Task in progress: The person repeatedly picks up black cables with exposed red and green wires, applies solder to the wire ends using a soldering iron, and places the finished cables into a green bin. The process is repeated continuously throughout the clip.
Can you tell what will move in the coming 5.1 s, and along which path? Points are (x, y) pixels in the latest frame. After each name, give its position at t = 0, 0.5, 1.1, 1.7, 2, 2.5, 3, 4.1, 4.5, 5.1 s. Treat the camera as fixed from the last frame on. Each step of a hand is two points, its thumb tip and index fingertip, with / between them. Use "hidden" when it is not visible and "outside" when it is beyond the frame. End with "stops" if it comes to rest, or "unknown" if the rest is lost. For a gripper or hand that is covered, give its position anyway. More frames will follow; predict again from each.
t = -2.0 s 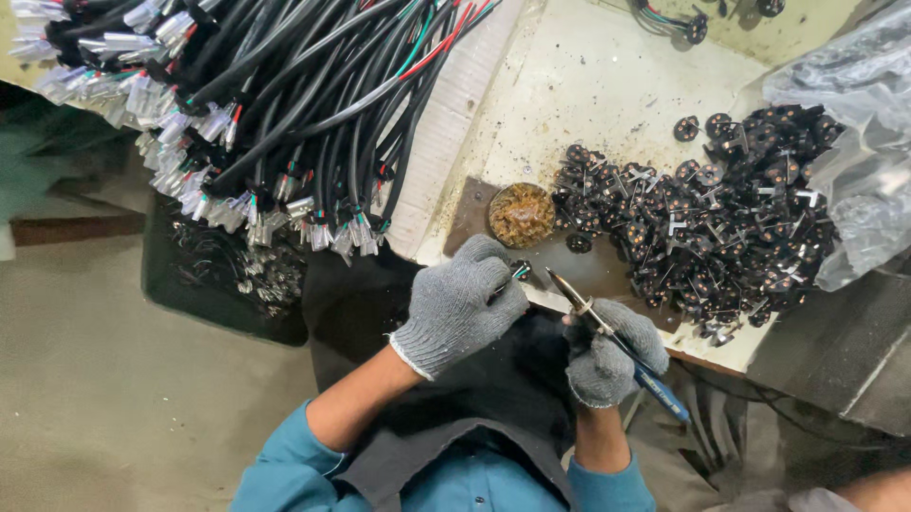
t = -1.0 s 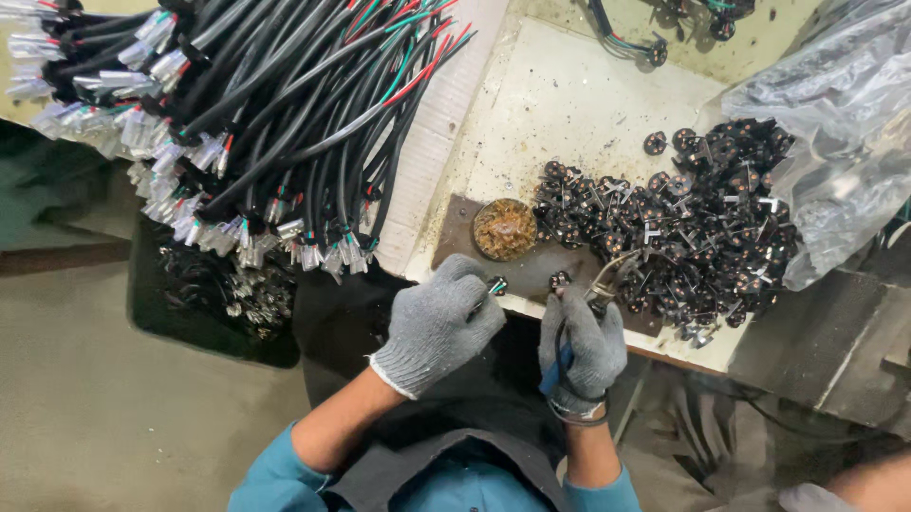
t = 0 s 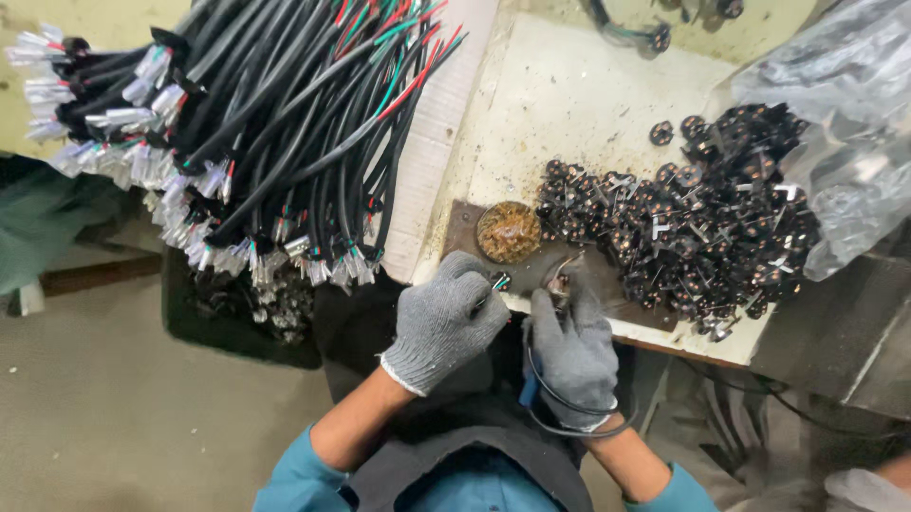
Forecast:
blue-handled soldering iron: (548, 324) (568, 354) (592, 344) (585, 331) (584, 331) (552, 335) (562, 337) (556, 322) (555, 323) (572, 366)
black cable with red and green wires: (484, 296) (490, 311) (516, 340) (523, 348) (523, 344) (492, 306) (496, 305) (501, 303) (509, 300) (516, 299)
round black contact disc: (559, 284) (580, 277) stops
left hand: (502, 295)/(485, 296) (511, 310)/(488, 310) (519, 344)/(513, 338) (520, 362)/(514, 347) (519, 355)/(510, 344) (494, 302)/(485, 297) (500, 301)/(488, 295) (525, 312)/(500, 303) (524, 311)/(503, 298) (531, 309)/(506, 308)
right hand: (556, 303)/(553, 277) (538, 339)/(551, 314) (544, 350)/(596, 311) (543, 335)/(579, 311) (545, 324)/(588, 305) (505, 312)/(532, 297) (519, 318)/(531, 309) (527, 308)/(556, 293) (537, 310)/(565, 288) (550, 358)/(557, 339)

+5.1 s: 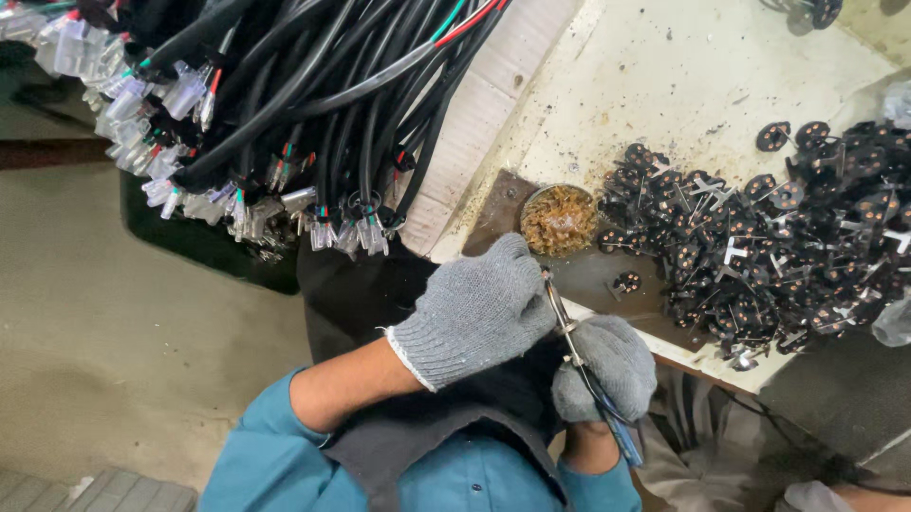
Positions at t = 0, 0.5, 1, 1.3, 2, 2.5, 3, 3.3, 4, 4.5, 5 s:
blue-handled soldering iron: (587, 370) (590, 370) (596, 363) (606, 362) (604, 367) (608, 357) (618, 351) (649, 336) (585, 338) (636, 350) (645, 332)
round black contact disc: (626, 283) (626, 283) (626, 283) (626, 283) (626, 283) (626, 283) (626, 283) (626, 283) (626, 283) (636, 283) (645, 282)
right hand: (566, 358)/(574, 335) (579, 344)/(578, 332) (588, 343)/(585, 329) (587, 342)/(583, 318) (580, 352)/(587, 325) (585, 340)/(578, 308) (594, 351)/(596, 319) (648, 326)/(611, 293) (566, 350)/(576, 276) (662, 326)/(634, 288) (635, 297)/(644, 284)

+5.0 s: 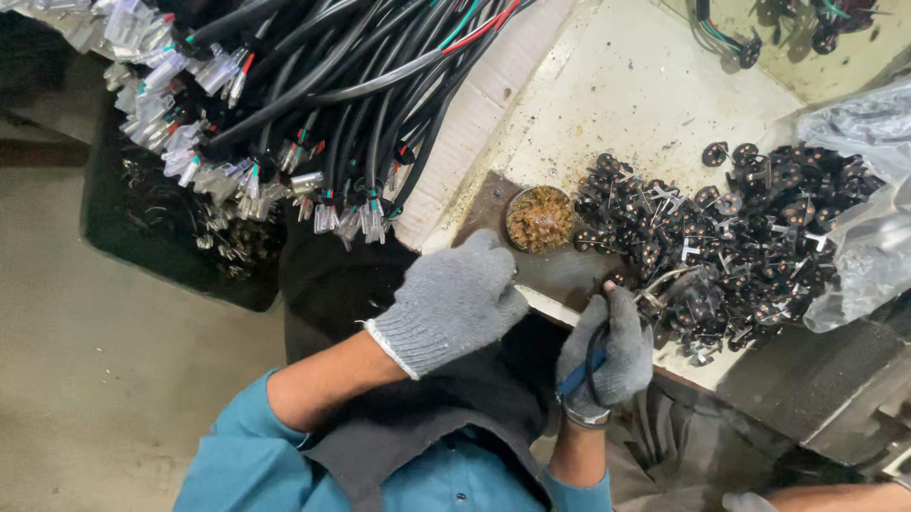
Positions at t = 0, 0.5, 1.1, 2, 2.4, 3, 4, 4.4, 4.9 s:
blue-handled soldering iron: (612, 334) (597, 293) (586, 309) (559, 312) (572, 310) (576, 289) (650, 373) (598, 360) (584, 333)
black cable with red and green wires: (505, 289) (490, 272) (491, 274) (486, 272) (447, 279) hidden hidden hidden hidden
black cable with red and green wires: hidden hidden hidden hidden hidden hidden (502, 354) (512, 337) (508, 325)
round black contact disc: (612, 283) (528, 261) stops
round black contact disc: (585, 240) (588, 240) (567, 267) (557, 269) (554, 270) hidden (575, 256) stops
left hand: (518, 295)/(493, 284) (504, 286)/(477, 279) (504, 288)/(476, 280) (509, 284)/(480, 268) (446, 294)/(446, 261) outside (477, 336)/(487, 334) (501, 340)/(500, 332) (511, 335)/(509, 329)
right hand: (603, 302)/(610, 290) (582, 263)/(605, 253) (561, 285)/(587, 269) (552, 296)/(557, 262) (539, 292)/(553, 277) (546, 268)/(577, 253) (604, 364)/(657, 339) (565, 337)/(610, 317) (524, 333)/(578, 296)

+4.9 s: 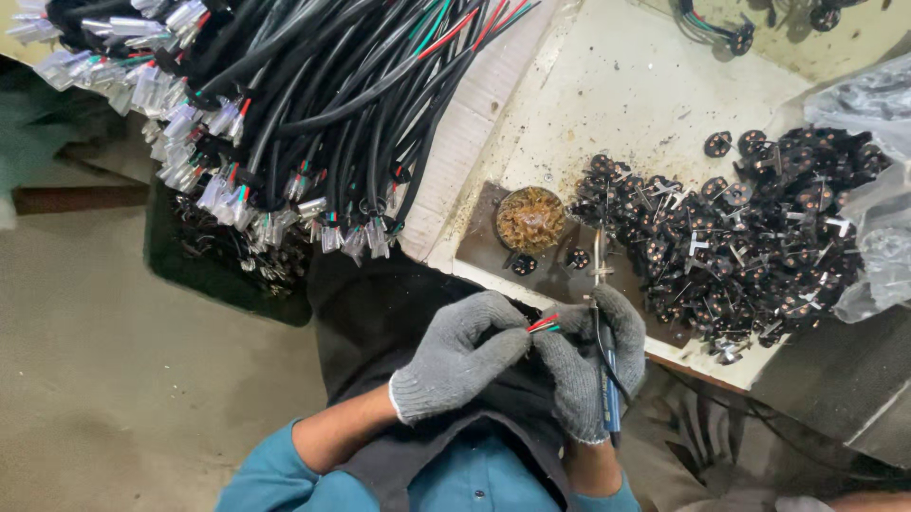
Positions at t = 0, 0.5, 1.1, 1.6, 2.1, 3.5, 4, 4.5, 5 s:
blue-handled soldering iron: (604, 334) (600, 336) (595, 350) (594, 345) (572, 320) (584, 367) (588, 369) (584, 368) (592, 367)
black cable with red and green wires: (524, 330) (505, 345) (513, 328) (513, 329) (492, 260) (502, 299) stops
left hand: (525, 339)/(523, 334) (512, 349)/(494, 355) (515, 332)/(511, 324) (514, 340)/(510, 329) (510, 263)/(497, 257) (517, 307)/(505, 291) (520, 308)/(503, 292) stops
right hand: (543, 337)/(596, 297) (541, 336)/(595, 299) (535, 338)/(604, 310) (536, 330)/(598, 307) (539, 292)/(563, 282) (569, 352)/(567, 335) (564, 348)/(569, 332) (561, 348)/(568, 330) (572, 346)/(576, 330)

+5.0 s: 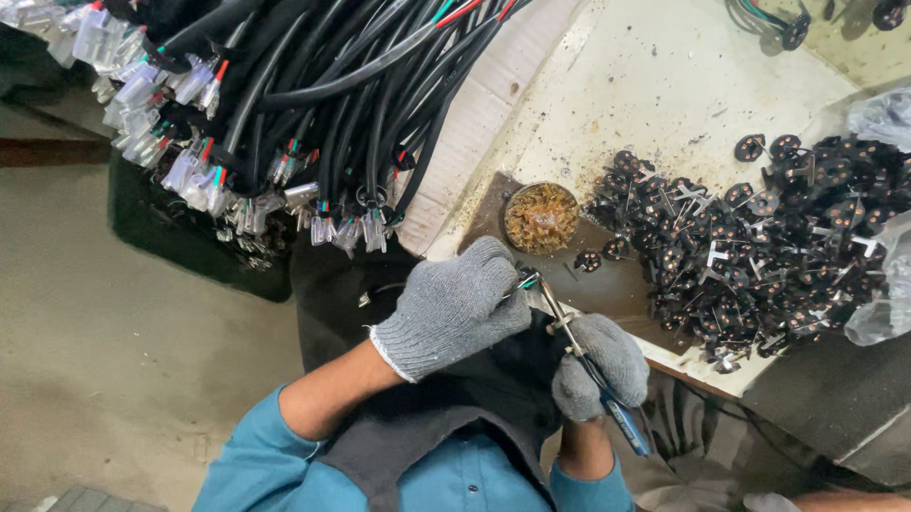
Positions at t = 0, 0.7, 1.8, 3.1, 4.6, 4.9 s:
blue-handled soldering iron: (587, 366) (591, 367) (596, 362) (596, 309) (603, 339) (563, 319)
round black contact disc: (587, 262) (587, 262) (587, 262) (589, 257) (562, 265) hidden
left hand: (525, 301)/(502, 288) (527, 304)/(503, 286) (529, 300)/(505, 285) (513, 283)/(490, 278) (526, 298)/(503, 289) (529, 298)/(506, 286)
right hand: (569, 344)/(572, 327) (570, 349)/(577, 328) (577, 342)/(581, 320) (604, 283)/(608, 272) (567, 320)/(583, 299) (551, 299)/(547, 273)

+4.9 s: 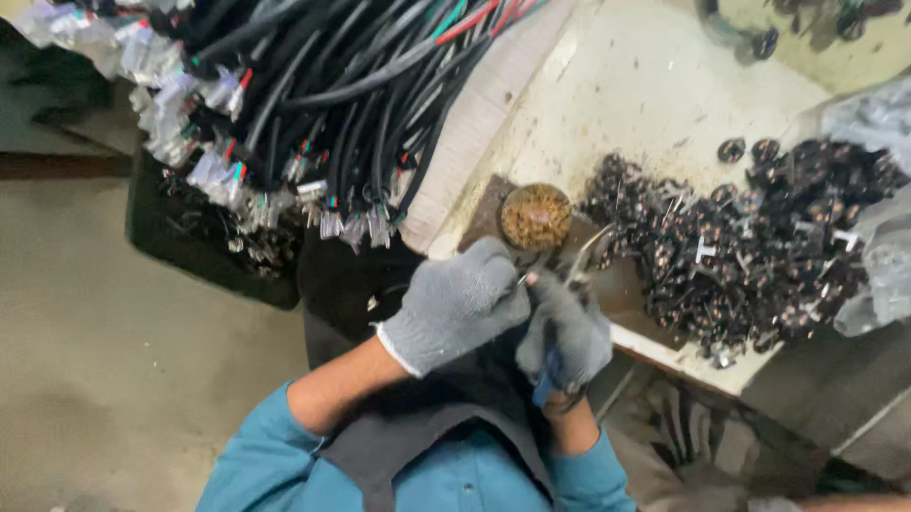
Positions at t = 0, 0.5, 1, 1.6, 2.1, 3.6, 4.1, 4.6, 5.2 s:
blue-handled soldering iron: (561, 320) (598, 341) (560, 352) (591, 350) (595, 350) (557, 324) (561, 324) (593, 366) (562, 369)
black cable with red and green wires: (507, 293) (504, 293) (511, 310) (519, 332) (515, 327) (506, 284) (495, 291) stops
round black contact disc: (524, 277) (527, 276) (523, 293) (523, 312) (521, 312) (516, 283) stops
left hand: (527, 300)/(505, 288) (518, 300)/(504, 286) (511, 350)/(519, 322) (516, 345)/(515, 331) (513, 345)/(513, 327) (504, 288)/(504, 275) (511, 301)/(497, 287) (514, 302)/(497, 291) (518, 306)/(500, 291)
right hand: (550, 301)/(545, 276) (573, 310)/(573, 286) (545, 353)/(555, 338) (526, 346)/(576, 337) (554, 331)/(609, 322) (518, 290)/(538, 286) (534, 288)/(548, 286) (581, 362)/(583, 325) (548, 350)/(553, 337)

